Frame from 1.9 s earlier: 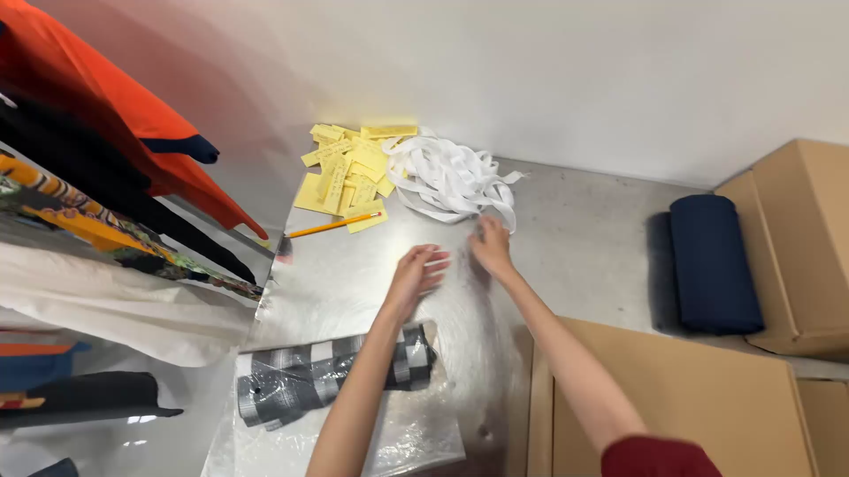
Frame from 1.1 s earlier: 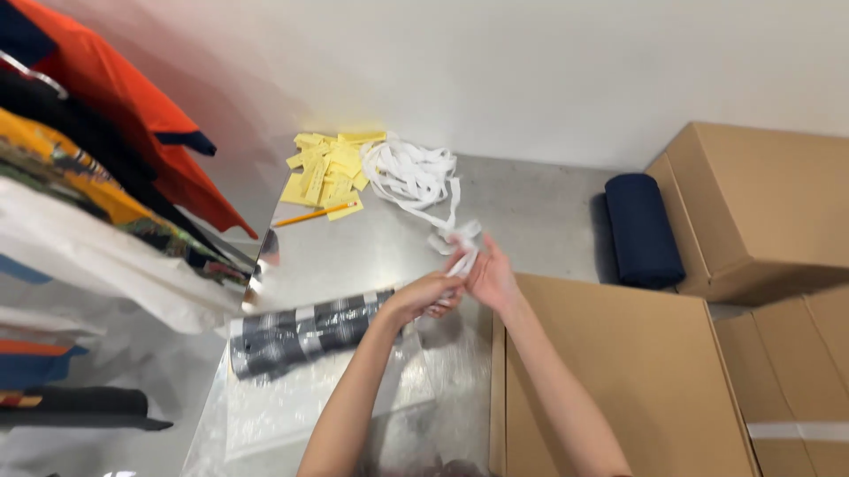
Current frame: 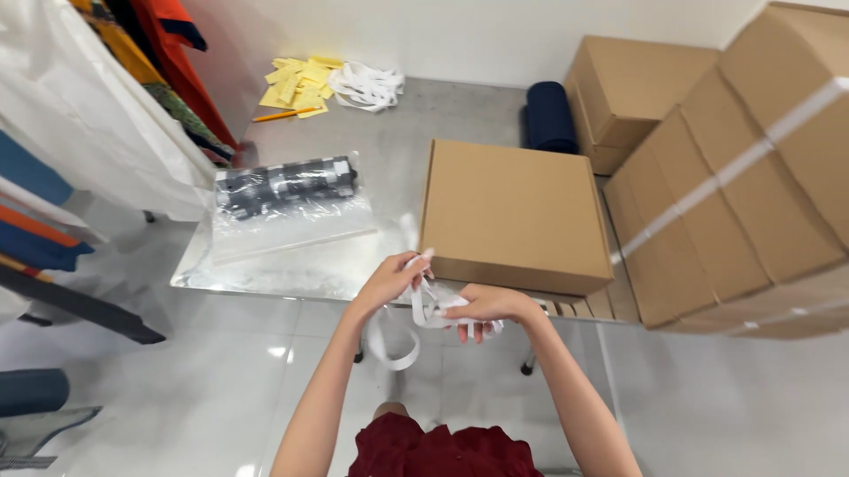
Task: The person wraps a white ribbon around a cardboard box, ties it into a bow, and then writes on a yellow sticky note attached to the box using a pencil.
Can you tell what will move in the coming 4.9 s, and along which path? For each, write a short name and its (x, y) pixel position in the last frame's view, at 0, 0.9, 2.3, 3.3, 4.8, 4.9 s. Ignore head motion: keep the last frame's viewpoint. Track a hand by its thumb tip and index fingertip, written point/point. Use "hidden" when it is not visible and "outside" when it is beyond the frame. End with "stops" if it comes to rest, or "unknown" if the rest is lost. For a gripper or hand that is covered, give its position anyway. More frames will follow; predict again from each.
white ribbon: (422, 307) (488, 376) (452, 400) (454, 430) (498, 261) (507, 243)
left hand: (429, 258)/(428, 275) (472, 394)/(471, 372) (361, 376)/(358, 394) (454, 420)/(449, 430) (404, 231)/(400, 244) (416, 216)/(411, 228)
right hand: (444, 317)/(443, 330) (537, 360)/(527, 349) (543, 405)/(550, 408) (500, 427)/(480, 417) (600, 270)/(609, 285) (606, 250)/(614, 262)

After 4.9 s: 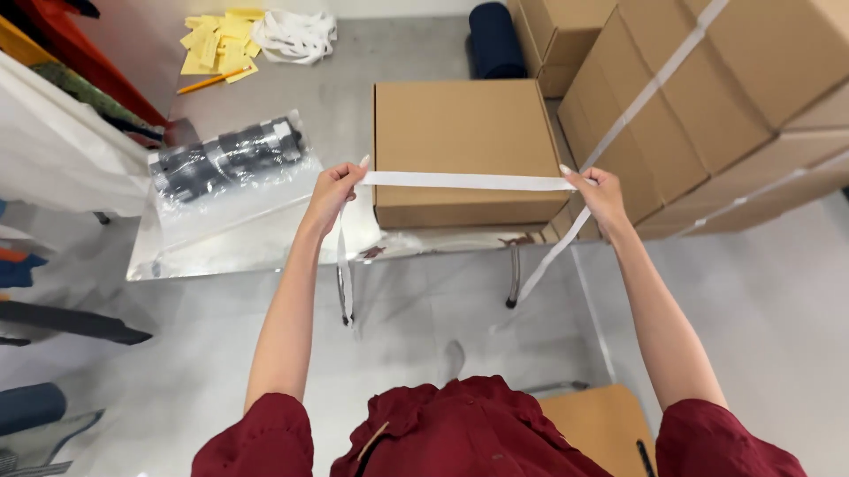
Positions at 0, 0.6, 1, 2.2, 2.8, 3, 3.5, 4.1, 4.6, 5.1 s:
white ribbon: (467, 182) (472, 138) (469, 130) (456, 125) (383, 113) (402, 100) (465, 100) stops
flat cardboard box: (467, 146) (467, 146) (467, 146) (464, 94) outside outside stops
left hand: (367, 167)/(364, 181) (380, 133)/(372, 143) (378, 125)/(371, 136) (371, 140)/(376, 150) (366, 86)/(370, 87) (393, 88)/(398, 88) (458, 91)/(464, 92) (470, 90)/(473, 95) (472, 81)/(481, 91) (468, 91)/(471, 97)
right hand: (567, 174)/(576, 185) (563, 125)/(569, 135) (558, 124)/(568, 127) (543, 148)/(535, 152) (516, 95)/(514, 95) (499, 90)/(496, 90) (477, 94)/(477, 98) (474, 81)/(475, 90) (475, 88)/(472, 96) (477, 84)/(482, 90)

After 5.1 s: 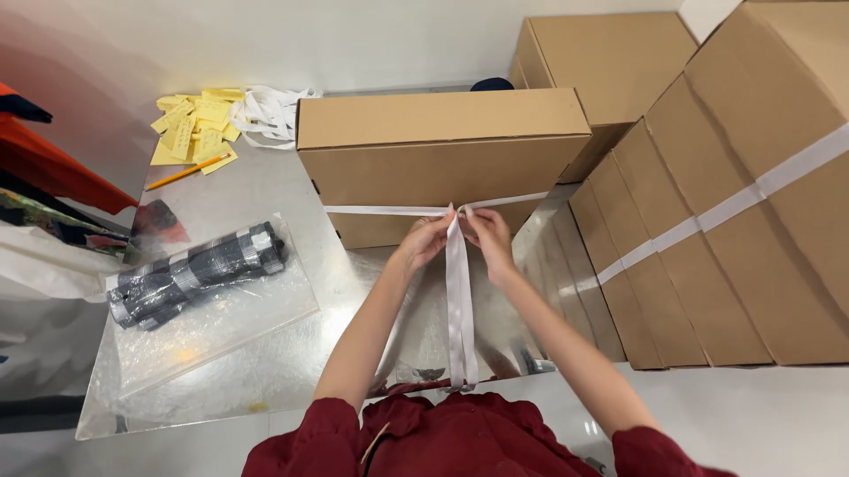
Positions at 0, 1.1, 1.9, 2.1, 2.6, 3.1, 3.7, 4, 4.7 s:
white ribbon: (455, 217) (430, 213) (434, 209) (432, 213) (433, 210) (435, 210) (434, 211) (438, 208) (443, 204)
left hand: (456, 208)/(460, 211) (433, 207)/(417, 215) (437, 204)/(421, 213) (433, 207)/(418, 216) (414, 238)/(422, 224) (427, 218)/(426, 211) (424, 208)/(431, 215) (424, 219)/(429, 216) (438, 149)/(443, 154)
right hand: (466, 209)/(472, 209) (440, 216)/(441, 214) (434, 200)/(437, 208) (434, 202)/(435, 207) (439, 197)/(445, 210) (441, 197)/(447, 209) (442, 205)/(446, 216) (438, 203)/(437, 207) (434, 214)/(425, 211)

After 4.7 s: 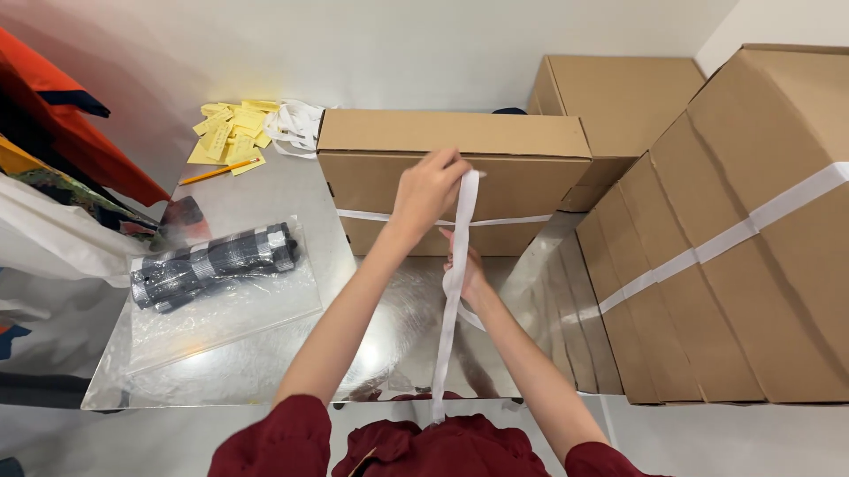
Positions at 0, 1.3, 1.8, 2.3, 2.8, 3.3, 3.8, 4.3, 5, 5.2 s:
white ribbon: (462, 225) (454, 218) (455, 222) (457, 221) (461, 227) (459, 239) (324, 254) (350, 287) (418, 240) (420, 251)
flat cardboard box: (451, 179) (451, 179) (451, 179) (451, 179) (455, 181) (452, 199) (367, 204) (364, 298) (419, 273) (421, 270)
left hand: (462, 172)/(466, 177) (467, 126)/(479, 129) (476, 131)/(484, 122) (476, 147)/(488, 121) (481, 165)/(476, 117) (469, 212)/(471, 139) (317, 269)/(295, 176) (332, 328)/(351, 254) (412, 337)/(431, 307) (430, 345)/(430, 306)
right hand: (451, 235)/(443, 231) (444, 264)/(452, 261) (447, 271)/(444, 264) (451, 286)/(452, 272) (460, 293)/(454, 286) (462, 300)/(457, 288) (464, 248)/(463, 238) (445, 208)/(449, 219) (433, 188)/(439, 186) (440, 201)/(446, 198)

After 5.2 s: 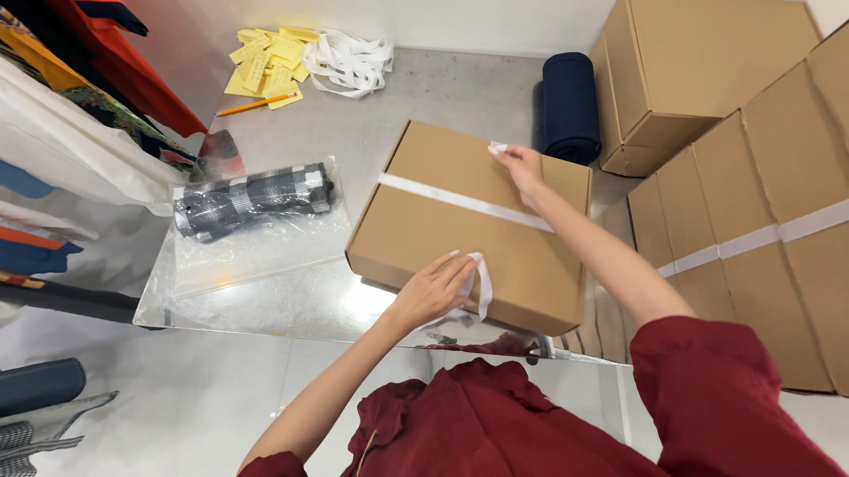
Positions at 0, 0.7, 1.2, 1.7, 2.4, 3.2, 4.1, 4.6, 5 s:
white ribbon: (467, 203) (479, 211) (481, 205) (485, 201) (487, 206) (485, 208) (472, 205) stops
left hand: (472, 300)/(478, 260) (474, 192)/(474, 177) (500, 144)/(498, 145) (455, 169)/(450, 178) (484, 191)/(477, 185) (492, 198)/(494, 191) (483, 190)/(484, 182) (486, 187)/(485, 178) (479, 188)/(476, 178)
right hand: (491, 151)/(497, 148) (490, 205)/(492, 201) (485, 205)/(484, 205) (486, 204)/(485, 204) (487, 211)/(486, 210) (419, 263)/(419, 259) (456, 227)/(447, 217) (507, 220)/(512, 198) (550, 216)/(559, 202)

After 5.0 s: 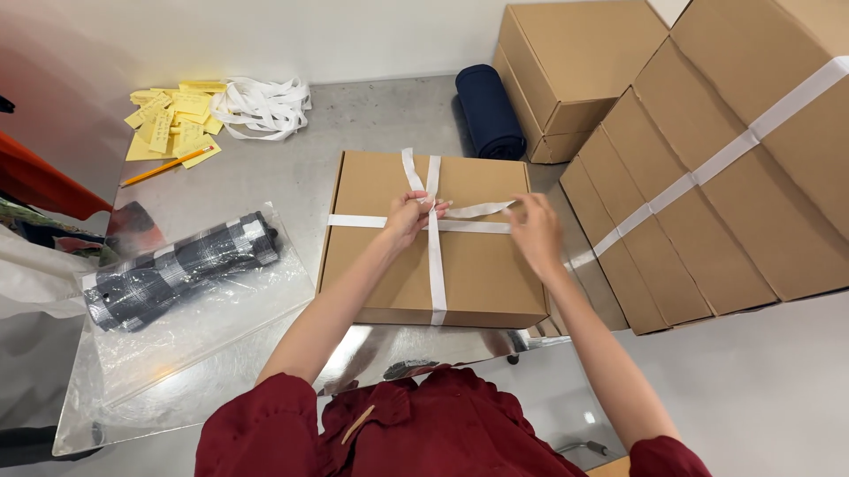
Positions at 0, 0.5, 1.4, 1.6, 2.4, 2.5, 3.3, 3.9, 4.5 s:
left hand: (432, 202)/(427, 195) (437, 199)/(420, 197) (435, 217)/(435, 214) (430, 220)/(430, 216) (404, 210)/(406, 197) (422, 217)/(421, 206) (420, 213)/(419, 211) (438, 225)/(433, 230) (440, 192)/(441, 194)
right hand: (506, 213)/(510, 198) (458, 208)/(459, 206) (471, 217)/(457, 213) (467, 227)/(448, 229) (469, 223)/(448, 225) (467, 224)/(446, 224) (478, 212)/(452, 210) (473, 217)/(450, 218) (473, 217)/(450, 218)

